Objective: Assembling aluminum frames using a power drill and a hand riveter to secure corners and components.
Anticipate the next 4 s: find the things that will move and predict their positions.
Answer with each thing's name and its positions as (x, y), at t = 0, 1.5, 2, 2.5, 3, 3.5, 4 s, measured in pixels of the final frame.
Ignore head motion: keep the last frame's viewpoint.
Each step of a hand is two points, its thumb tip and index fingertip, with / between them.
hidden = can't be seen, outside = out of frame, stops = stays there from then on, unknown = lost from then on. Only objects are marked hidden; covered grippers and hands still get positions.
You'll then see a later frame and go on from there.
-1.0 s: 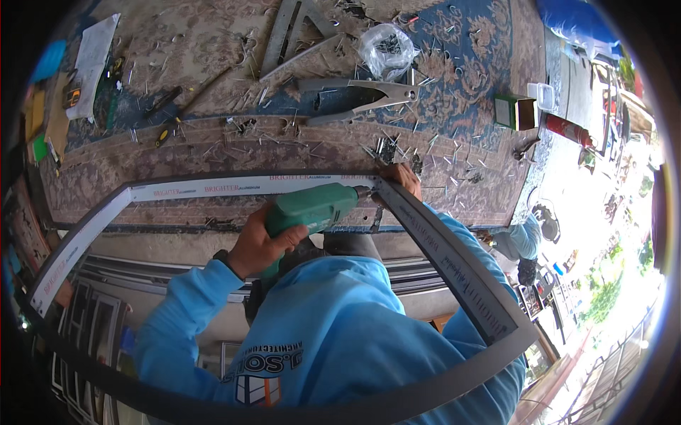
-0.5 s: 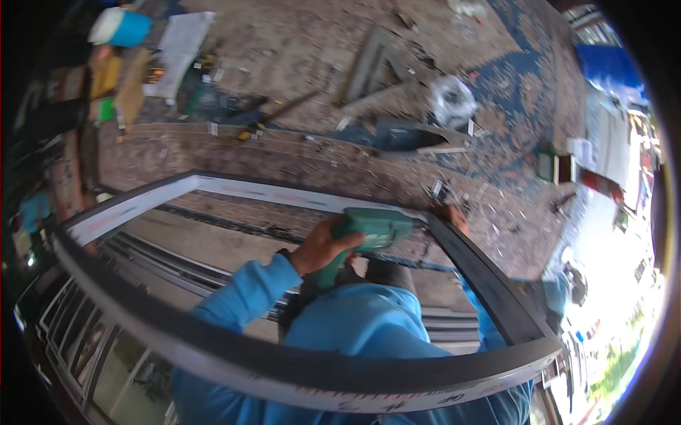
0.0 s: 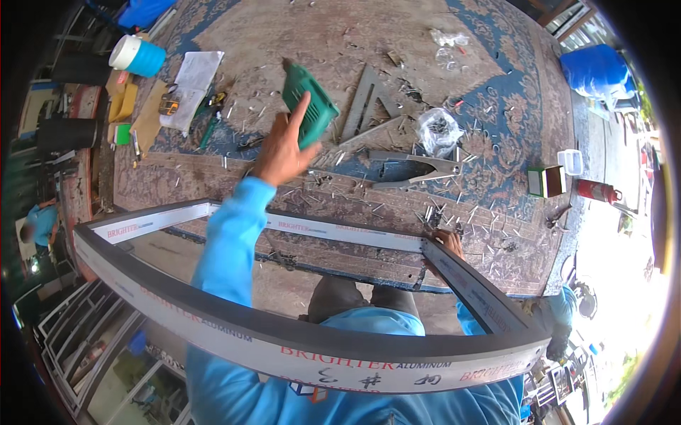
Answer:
metal hand riveter: (417, 169) (378, 213) (376, 210) (393, 267) (397, 268) (389, 271) (387, 268)
small blind rivet: hidden (373, 172) (385, 171) (415, 249) (416, 247) (412, 249) (409, 246)
left hand: (317, 147)/(305, 96) (378, 220)/(371, 209) (382, 213)/(371, 192) (397, 269)/(386, 259) (403, 275)/(401, 259) (384, 287)/(380, 275) (406, 280)/(399, 289)
right hand: (426, 258)/(434, 241) (396, 152)/(391, 145) (404, 168)/(404, 165) (435, 253)/(432, 237) (434, 248)/(428, 236) stops

